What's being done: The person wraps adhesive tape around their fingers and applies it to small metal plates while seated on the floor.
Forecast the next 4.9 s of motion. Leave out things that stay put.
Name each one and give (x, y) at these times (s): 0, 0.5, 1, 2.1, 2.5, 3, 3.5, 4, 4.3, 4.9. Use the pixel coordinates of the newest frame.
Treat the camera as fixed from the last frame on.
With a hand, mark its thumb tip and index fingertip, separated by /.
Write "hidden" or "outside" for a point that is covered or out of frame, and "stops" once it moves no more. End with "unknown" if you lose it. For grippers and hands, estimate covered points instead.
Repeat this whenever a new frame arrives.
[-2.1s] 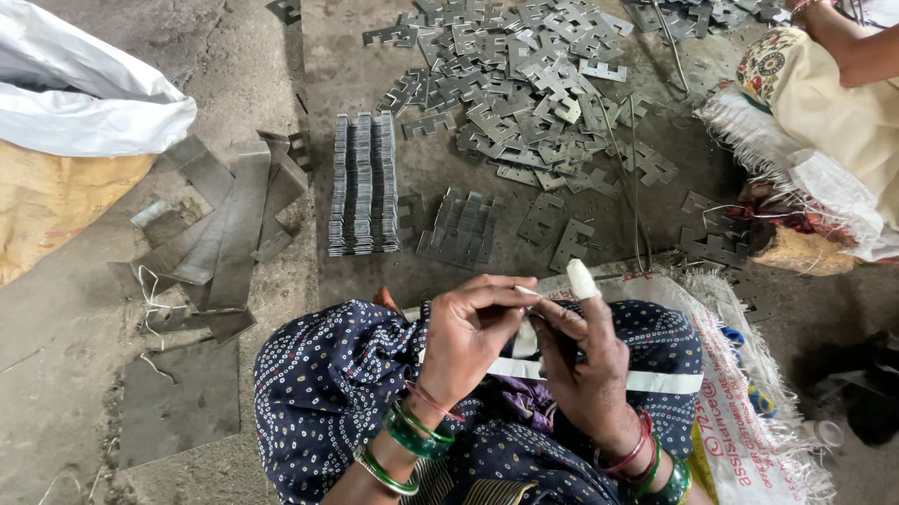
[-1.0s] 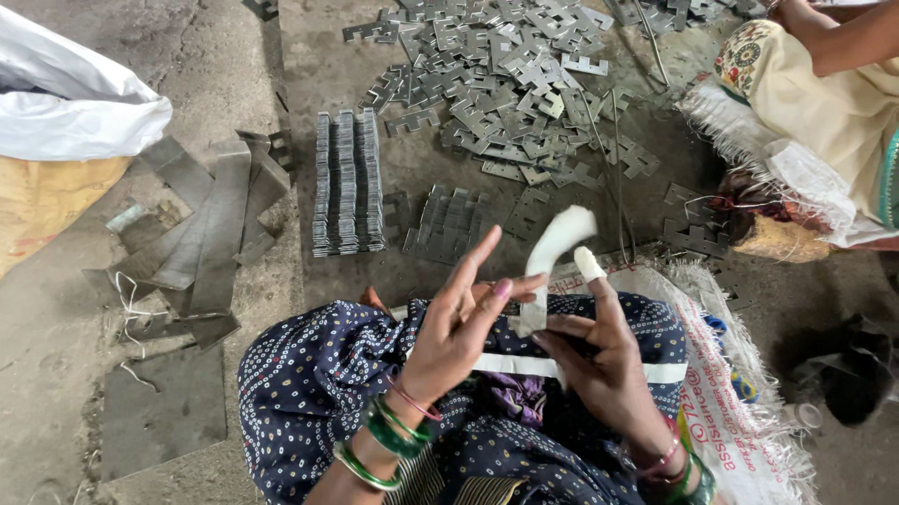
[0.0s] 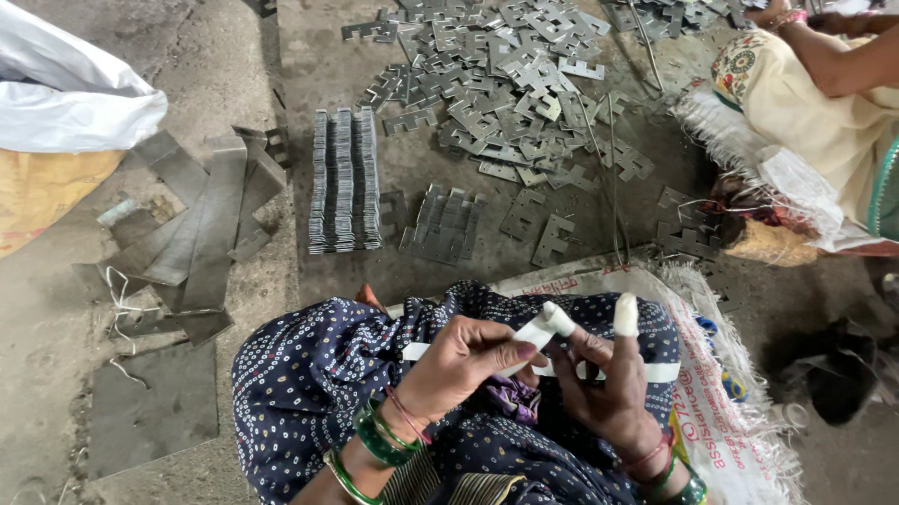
short white tape strip: (542, 325) (530, 328) (541, 333) (571, 349) (570, 341) (574, 342) (587, 366) (564, 348) (556, 321) (770, 311)
long white tape strip: (542, 365) (542, 365) (542, 365) (542, 365) (542, 365) (542, 365) (542, 365) (542, 365) (542, 365) (571, 337)
left hand: (527, 353)/(542, 359) (516, 343)/(547, 321) (535, 356)/(529, 350) (551, 348)/(562, 330) (567, 348)/(558, 323) (570, 341)/(556, 316) (581, 380)/(587, 355) (546, 338)/(561, 323) (532, 311)/(555, 300) (581, 351)/(577, 335)
right hand: (564, 349)/(628, 301) (557, 360)/(603, 291) (568, 349)/(607, 291) (589, 340)/(611, 283) (594, 342)/(617, 283) (598, 350)/(621, 289) (608, 362)/(609, 293) (563, 361)/(568, 347) (586, 358)/(606, 308) (719, 332)/(824, 310)

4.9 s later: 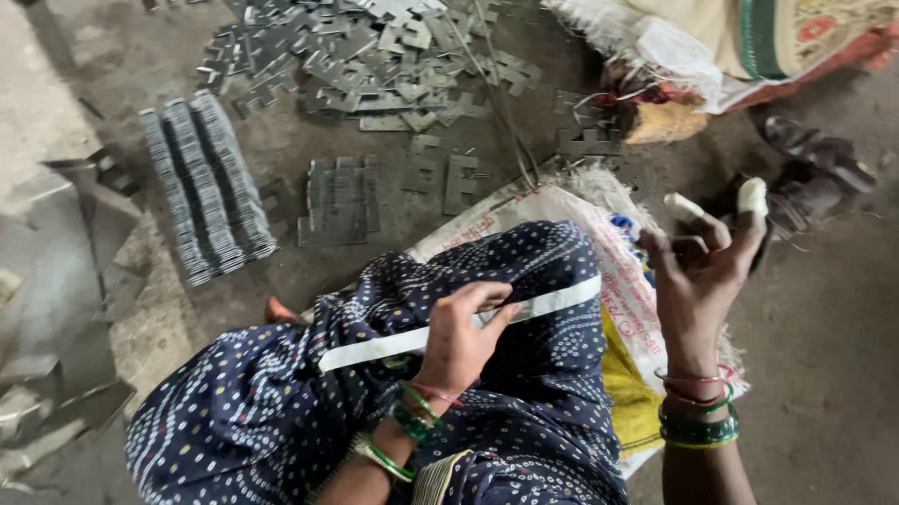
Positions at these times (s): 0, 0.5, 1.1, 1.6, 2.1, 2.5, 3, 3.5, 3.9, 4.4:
short white tape strip: (683, 208) (510, 281) hidden hidden hidden hidden hidden hidden hidden hidden
long white tape strip: (485, 320) (486, 324) (548, 298) (530, 320) (510, 327) (502, 330) (726, 250) (568, 288) (558, 294) (537, 307)
torn piece of white tape: hidden hidden hidden hidden hidden (444, 350) (366, 321) (347, 347) (365, 341) (359, 364)
left hand: (515, 306)/(507, 291) (473, 329)/(468, 317) (447, 349)/(447, 344) (467, 356)/(468, 351) (493, 371)/(482, 366) (472, 332)/(474, 343) (348, 278)/(364, 286) (322, 301)/(338, 314) (344, 298)/(361, 308) (348, 326)/(364, 332)
right hand: (641, 243)/(732, 192) (513, 326)/(515, 284) (475, 348)/(465, 308) (486, 360)/(497, 302) (507, 365)/(525, 297) (500, 355)/(517, 308) (729, 300)/(833, 272) (553, 284)/(596, 263) (522, 304)/(592, 248) (498, 330)/(565, 261)

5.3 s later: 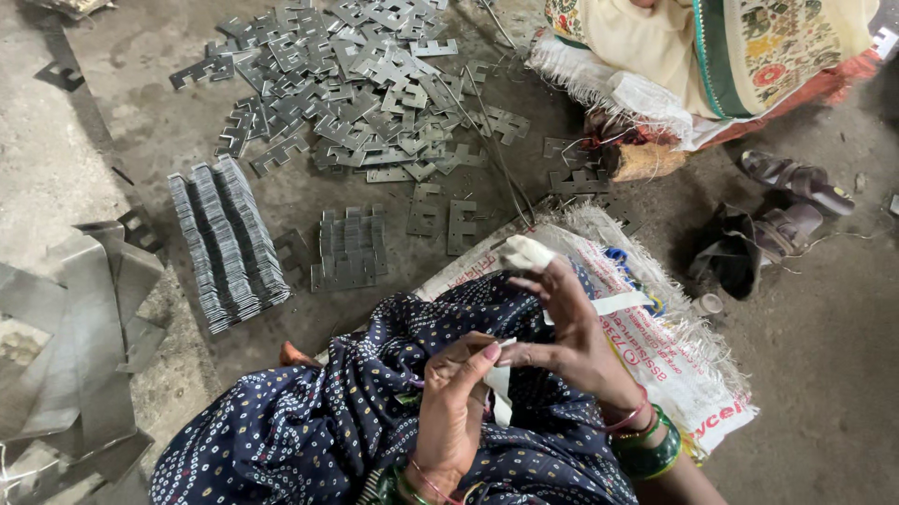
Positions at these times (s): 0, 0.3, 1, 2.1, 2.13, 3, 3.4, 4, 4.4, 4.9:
torn piece of white tape: (500, 379) (497, 365) (479, 366) (488, 363) (490, 364) (504, 326) (506, 345) (512, 363) (516, 350) (500, 317)
left hand: (492, 351)/(503, 344) (490, 348)/(504, 329) (475, 333)/(486, 327) (463, 348)/(478, 317) (463, 352)/(477, 318) (504, 362)/(503, 311) (525, 376)/(539, 364) (486, 346)/(493, 330) (480, 357)/(480, 349) (481, 319)/(491, 323)
right hand: (502, 356)/(525, 252) (501, 344)/(558, 266) (509, 356)/(568, 265) (493, 332)/(532, 269) (495, 333)/(538, 264) (509, 321)/(531, 241) (510, 326)/(564, 247) (505, 377)/(505, 283) (509, 359)/(513, 272) (498, 312)/(580, 264)

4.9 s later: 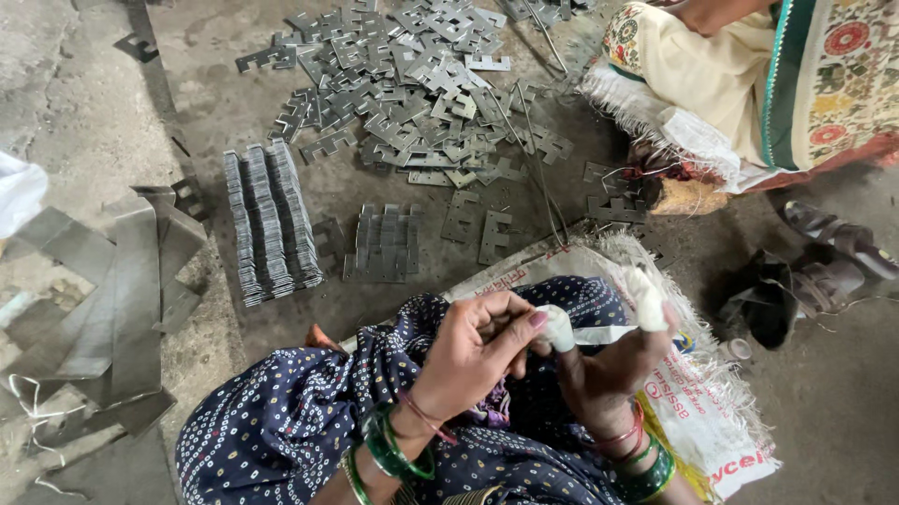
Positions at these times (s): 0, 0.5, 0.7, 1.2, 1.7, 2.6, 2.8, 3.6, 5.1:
long white tape strip: (607, 334) (607, 334) (607, 334) (607, 334) (607, 334) (629, 323) (639, 324) (662, 365) hidden
torn piece of white tape: (553, 327) (542, 324) (549, 314) (556, 355) (564, 346) hidden hidden (688, 427) hidden
white woven sack with red print: (683, 386) (683, 386) (683, 386) (683, 386) (683, 386) (683, 386) (683, 386) (683, 386) (648, 336)
left hand: (537, 325)/(543, 332) (561, 338)/(547, 321) (569, 349)/(548, 307) (533, 318)/(567, 352) (589, 328)/(594, 328) (600, 327)/(582, 312) (602, 324)/(591, 320) (664, 308)/(665, 300) (606, 303)/(600, 304)
right hand: (549, 322)/(644, 285) (547, 332)/(616, 269) (553, 324)/(581, 267) (551, 349)/(543, 303) (586, 326)/(651, 282) (673, 323)/(681, 282) (684, 337)/(682, 314) (700, 430)/(694, 421) (665, 407)/(667, 403)

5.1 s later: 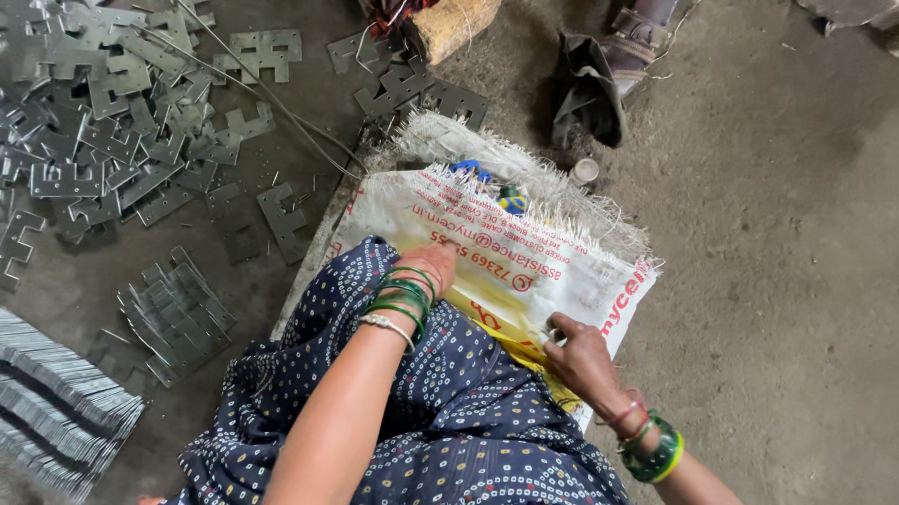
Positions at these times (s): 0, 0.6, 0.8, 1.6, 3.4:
white woven sack with red print: (506, 260) (513, 271) (522, 267) (522, 260) (200, 417)
left hand: (445, 259)/(444, 258) (447, 265)/(444, 266) (446, 268)/(443, 267) (448, 241)/(445, 236) unknown
right hand: (551, 340)/(552, 327) (587, 338)/(612, 336) (492, 293)/(486, 301) (494, 285)/(489, 283) (199, 386)/(192, 371)

